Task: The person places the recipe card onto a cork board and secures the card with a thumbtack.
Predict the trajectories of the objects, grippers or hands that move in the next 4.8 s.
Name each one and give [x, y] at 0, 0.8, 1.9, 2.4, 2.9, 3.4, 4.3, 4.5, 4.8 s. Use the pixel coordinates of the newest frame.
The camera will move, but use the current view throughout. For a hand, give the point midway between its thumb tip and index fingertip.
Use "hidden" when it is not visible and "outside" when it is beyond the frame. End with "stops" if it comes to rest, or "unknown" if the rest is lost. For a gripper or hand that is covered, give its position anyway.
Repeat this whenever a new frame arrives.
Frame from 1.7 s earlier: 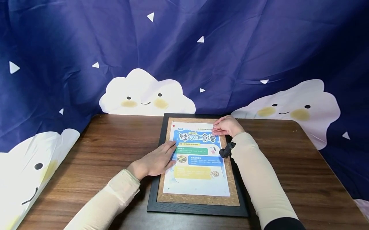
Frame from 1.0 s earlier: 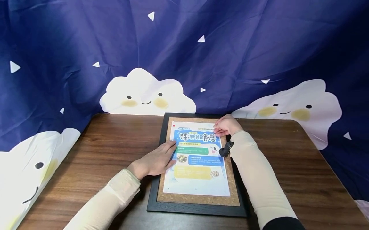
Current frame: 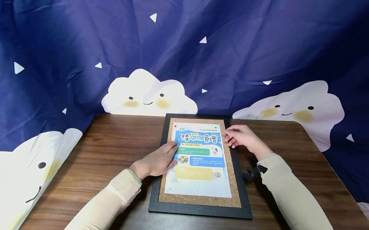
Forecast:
blue thumbtack: hidden hidden hidden hidden [256, 155] [258, 157] [254, 156] [250, 156] [245, 156]
right hand: [229, 133] [245, 145] [264, 154] [262, 154] [260, 154] [263, 157] [258, 156] [254, 156] [249, 156]

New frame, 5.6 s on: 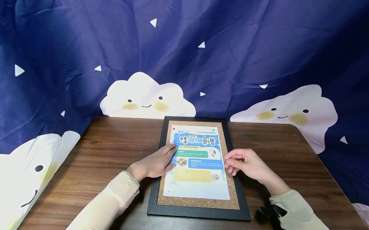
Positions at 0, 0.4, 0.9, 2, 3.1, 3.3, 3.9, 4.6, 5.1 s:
blue thumbtack: [225, 160] [216, 161] [209, 163] [193, 173] [174, 190] [171, 191] stops
right hand: [230, 161] [222, 163] [214, 164] [196, 175] [177, 190] [174, 192] [171, 192] [171, 190] [173, 190]

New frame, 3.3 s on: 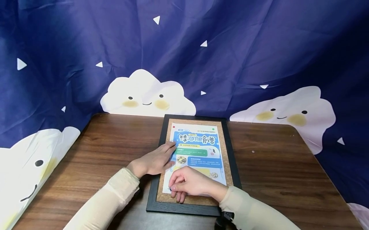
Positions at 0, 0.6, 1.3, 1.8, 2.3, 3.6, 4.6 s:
right hand: [174, 189] [170, 189] [171, 187] [172, 187] [184, 184] [218, 168] [243, 155]

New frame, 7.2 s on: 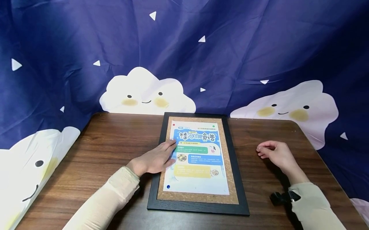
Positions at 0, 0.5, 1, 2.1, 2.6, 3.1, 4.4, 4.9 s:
pink thumbtack: [258, 149] [253, 149] [252, 148] [244, 153] [239, 158] [234, 167] [224, 188] [223, 190]
right hand: [262, 148] [258, 149] [256, 148] [249, 153] [243, 159] [238, 168] [229, 190] [227, 191]

